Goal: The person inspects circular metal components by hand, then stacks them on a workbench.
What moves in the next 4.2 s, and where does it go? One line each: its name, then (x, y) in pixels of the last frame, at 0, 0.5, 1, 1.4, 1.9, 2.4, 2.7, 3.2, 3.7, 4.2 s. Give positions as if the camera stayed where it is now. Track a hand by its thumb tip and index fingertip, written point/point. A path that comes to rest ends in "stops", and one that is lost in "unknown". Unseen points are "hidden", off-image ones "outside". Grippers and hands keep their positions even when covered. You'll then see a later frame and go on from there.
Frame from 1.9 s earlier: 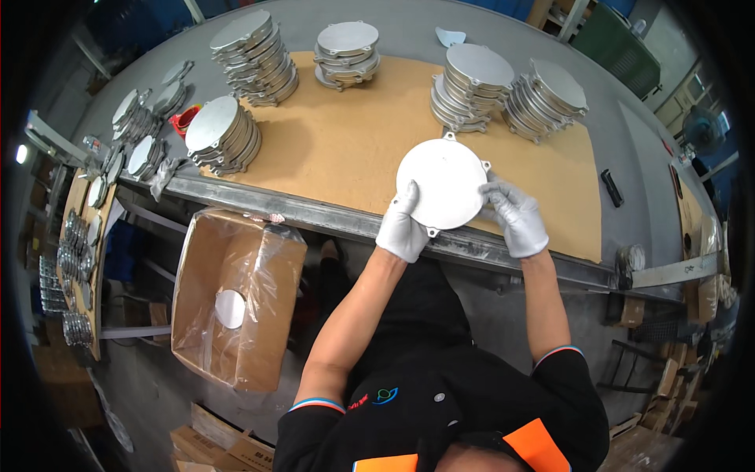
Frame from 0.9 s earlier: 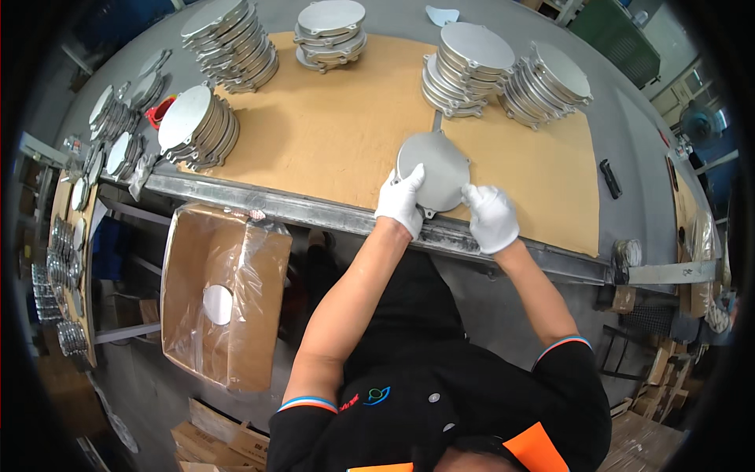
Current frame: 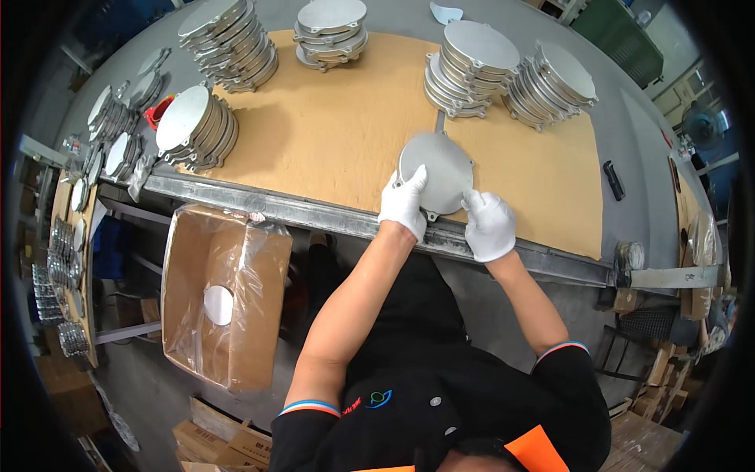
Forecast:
round silver metal cover with lugs: (435, 173) (436, 173) (433, 172) (434, 172) (436, 175) (436, 172) (494, 168) (436, 165) (425, 171) (427, 171)
small gray abrasive piece: hidden hidden hidden hidden hidden (480, 163) (548, 177) (531, 174) hidden hidden
left hand: (424, 165)/(419, 157) (423, 165)/(419, 156) (420, 164)/(415, 155) (419, 165)/(416, 155) (423, 167)/(419, 159) (423, 164)/(422, 158) (487, 200)/(504, 182) (380, 147)/(419, 137) (398, 147)/(408, 145) (417, 147)/(414, 149)
right hand: (469, 197)/(469, 197) (469, 177)/(470, 175) (466, 196)/(467, 196) (461, 189)/(463, 191) (462, 193)/(464, 194) (487, 165)/(490, 162) (546, 180)/(548, 176) (531, 178)/(533, 174) (479, 194)/(480, 184) (450, 206)/(436, 191)

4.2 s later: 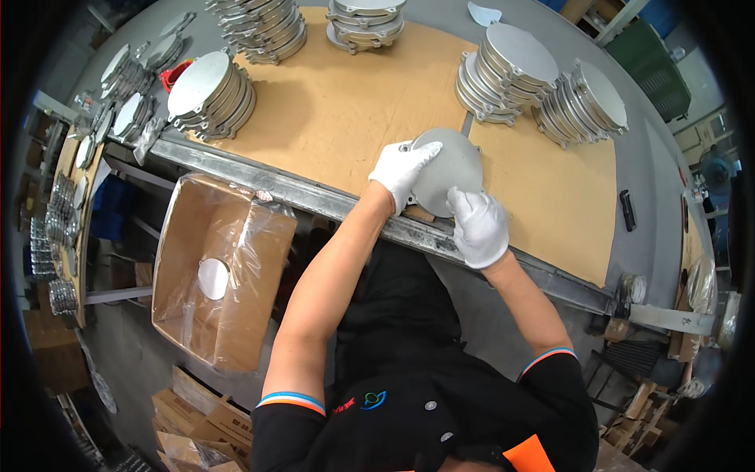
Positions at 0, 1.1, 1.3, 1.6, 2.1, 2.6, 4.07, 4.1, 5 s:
right hand: (464, 212)/(452, 195) (460, 213)/(455, 204) (460, 221)/(455, 213) (456, 215)/(453, 210) (460, 209)/(454, 199) (460, 216)/(455, 207) stops

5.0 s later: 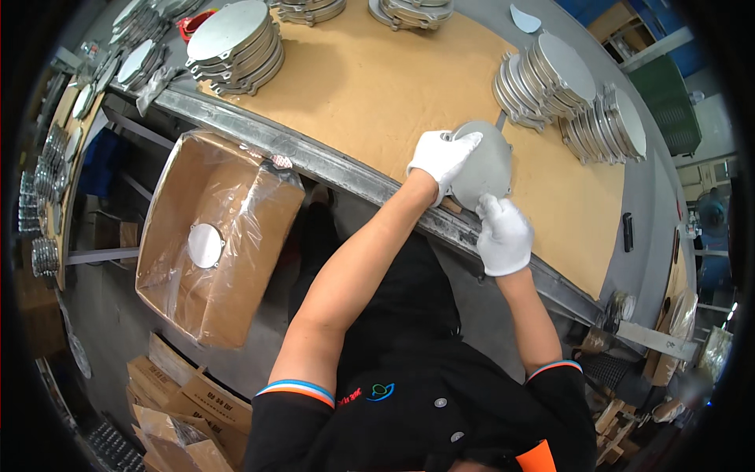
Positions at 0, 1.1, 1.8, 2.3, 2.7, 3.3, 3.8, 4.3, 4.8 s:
round silver metal cover with lugs: (479, 165) (481, 164) (533, 191) (518, 176) (456, 201) (423, 224) (412, 216) (426, 219) (392, 209)
small gray abrasive piece: hidden hidden (585, 208) (579, 221) (573, 232) stops
left hand: (480, 139)/(473, 144) (481, 137)/(475, 142) (516, 217)/(542, 211) (514, 171)/(517, 163) (364, 167)/(439, 148) (339, 199)/(408, 175) (348, 216)/(397, 181) (428, 269)/(421, 226) (315, 189)/(371, 178)
right hand: (490, 211)/(484, 202) (492, 190)/(493, 182) (582, 210)/(589, 205) (567, 235)/(561, 215) (555, 224)/(528, 182) (523, 185)/(499, 157) (474, 209)/(459, 198) (457, 206)/(438, 200) (480, 195)/(451, 203)

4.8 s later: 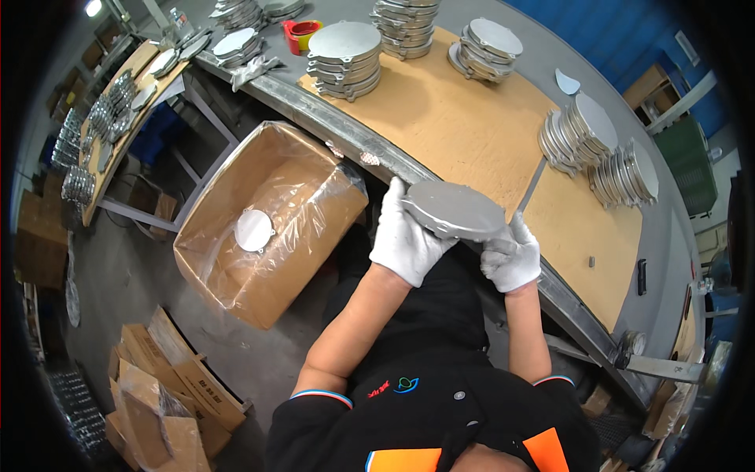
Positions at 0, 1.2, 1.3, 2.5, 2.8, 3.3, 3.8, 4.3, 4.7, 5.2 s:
round silver metal cover with lugs: (454, 210) (446, 227) (445, 223) (323, 27) (313, 39) (336, 33) stops
round silver metal cover with lugs: (596, 120) (596, 120) (596, 120) (596, 120) (596, 120) (596, 120) (590, 123) (531, 166) (498, 189) (496, 205)
left hand: (397, 182)/(441, 184) (392, 172)/(429, 170) (391, 170)/(430, 165) (304, 28)/(292, 29) (288, 40)/(276, 51) (477, 38)/(458, 35) (560, 102)/(552, 98) (469, 141)/(506, 144) (431, 163)/(482, 163) (438, 173)/(482, 182)
right hand: (520, 213)/(499, 213) (490, 244)/(489, 226) (490, 246)/(487, 226) (521, 221)/(510, 216) (535, 218)/(527, 211) (609, 146)/(609, 148) (599, 150)/(610, 145) (571, 221)/(559, 192) (542, 234)/(536, 206) (462, 305)/(458, 274)

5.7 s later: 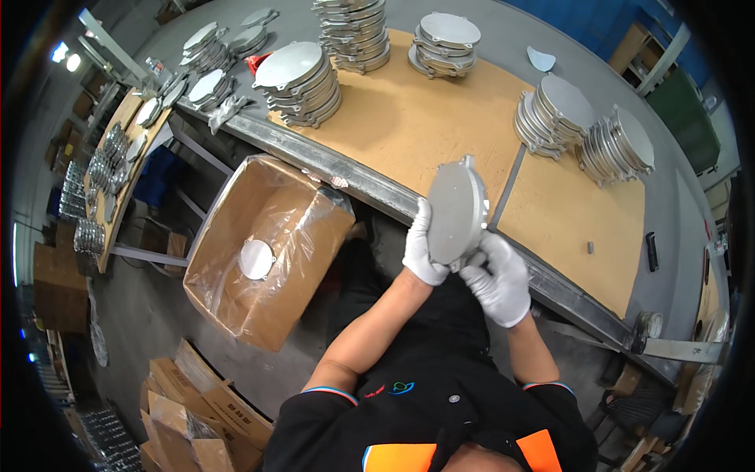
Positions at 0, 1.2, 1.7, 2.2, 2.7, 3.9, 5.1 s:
round silver metal cover with lugs: (457, 212) (459, 238) (474, 237) (462, 226) (461, 223) (470, 218) (440, 238)
left hand: (416, 202)/(452, 197) (425, 262)/(446, 228) (426, 221)/(476, 224) (430, 196)/(452, 193) (410, 200)/(444, 205) (407, 197)/(439, 184) (367, 194)/(415, 167)
right hand: (460, 268)/(468, 240) (481, 253)/(484, 235) (492, 237)/(475, 234) (504, 234)/(485, 234) (534, 233)/(500, 224) (496, 243)/(499, 228) (479, 243)/(482, 226)

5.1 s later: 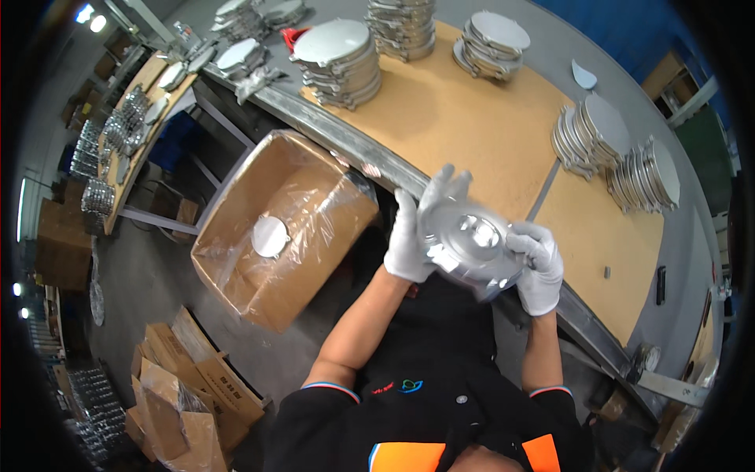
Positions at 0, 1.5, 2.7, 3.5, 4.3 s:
round silver metal cover with lugs: (470, 245) (324, 37) stops
round silver metal cover with lugs: (608, 124) (603, 128) (503, 211) (457, 248) (504, 254)
left hand: (400, 191)/(450, 168) (531, 71)/(513, 63) (425, 184)/(481, 180) (406, 236)/(448, 217) (483, 277)/(491, 243)
right hand: (505, 254)/(511, 239) (615, 142)/(615, 150) (554, 227)/(536, 217) (470, 292)/(489, 267) (503, 265)/(493, 246)

